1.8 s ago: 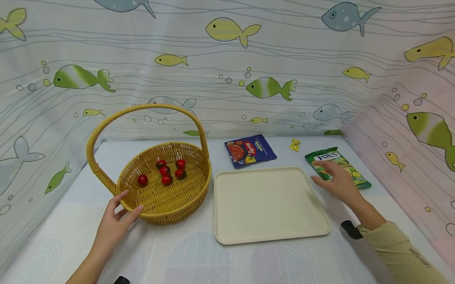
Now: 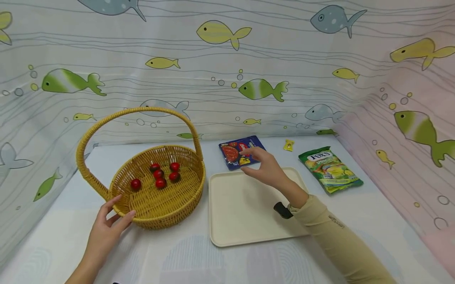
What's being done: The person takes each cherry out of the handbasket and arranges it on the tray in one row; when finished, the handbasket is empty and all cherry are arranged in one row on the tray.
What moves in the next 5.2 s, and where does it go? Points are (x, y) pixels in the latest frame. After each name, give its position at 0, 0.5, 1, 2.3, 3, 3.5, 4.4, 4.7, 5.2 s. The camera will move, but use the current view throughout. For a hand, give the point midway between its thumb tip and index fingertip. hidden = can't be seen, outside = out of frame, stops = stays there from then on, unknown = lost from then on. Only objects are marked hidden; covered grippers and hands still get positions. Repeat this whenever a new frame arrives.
red cherry: (174, 167) (174, 167) (174, 167) (174, 167) (174, 167) (170, 170) (160, 175) (162, 179) (185, 183)
right hand: (237, 162) (218, 162) (199, 163) (153, 160) (155, 162) (164, 173) (155, 180) (155, 184) (177, 189)

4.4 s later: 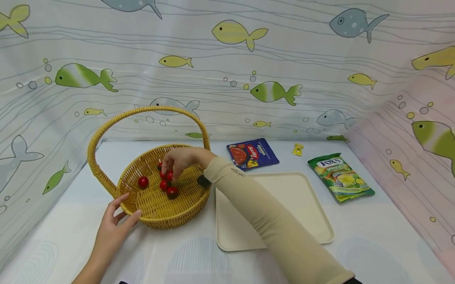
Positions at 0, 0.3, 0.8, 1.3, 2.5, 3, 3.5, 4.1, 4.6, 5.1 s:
red cherry: (169, 175) (172, 180) (195, 185) (224, 186) (242, 195) (237, 197) (240, 200) stops
right hand: (163, 179) (164, 183) (187, 190) (213, 193) (233, 201) (228, 204) (230, 205) (227, 196) (211, 188) (191, 186)

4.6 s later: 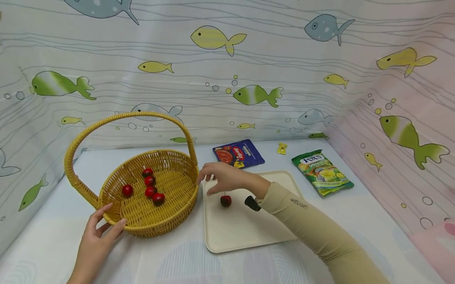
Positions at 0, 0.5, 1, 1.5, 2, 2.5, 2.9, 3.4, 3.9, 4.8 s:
red cherry: (151, 192) (151, 192) (151, 192) (151, 192) (151, 192) (149, 196) (148, 197) (143, 188) (147, 183) (186, 194)
right hand: (197, 191) (176, 190) (154, 190) (141, 182) (138, 185) (143, 197) (143, 197) (138, 190) (143, 185) (183, 197)

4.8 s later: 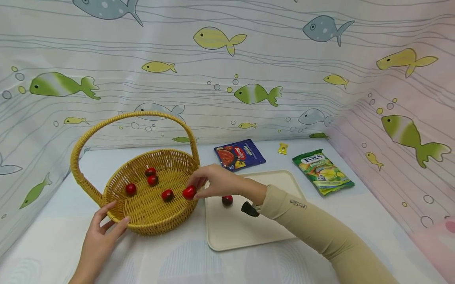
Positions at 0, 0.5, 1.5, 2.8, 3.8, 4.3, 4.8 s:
red cherry: (189, 192) (216, 189) (238, 197) stops
right hand: (186, 195) (213, 192) (236, 199) (237, 190) (200, 179) (177, 181) (157, 180)

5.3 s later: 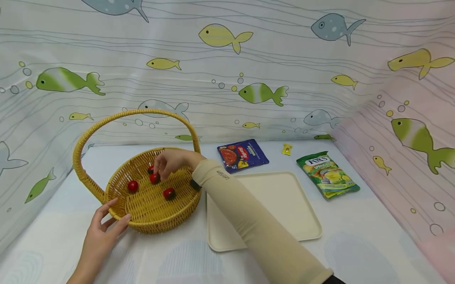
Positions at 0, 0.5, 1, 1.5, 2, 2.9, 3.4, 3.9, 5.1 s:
red cherry: (169, 193) (169, 193) (168, 193) (164, 190) (191, 190) (239, 188) (254, 193) (257, 194) (253, 196)
right hand: (153, 178) (161, 191) (161, 195) (158, 192) (186, 193) (234, 190) (250, 195) (253, 197) (252, 191)

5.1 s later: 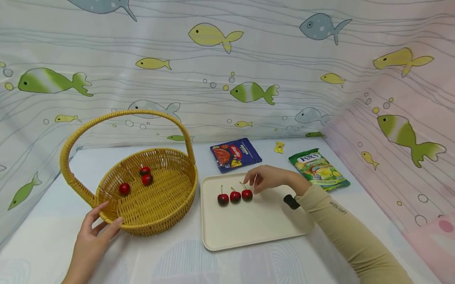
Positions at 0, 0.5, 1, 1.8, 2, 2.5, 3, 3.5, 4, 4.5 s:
red cherry: (147, 180) (147, 180) (147, 180) (147, 180) (147, 180) (147, 180) (147, 180) (147, 180) (149, 186) (140, 190)
right hand: (246, 190) (233, 182) (211, 177) (172, 179) (162, 182) (138, 180) (131, 177) (141, 180) (143, 187) (135, 193)

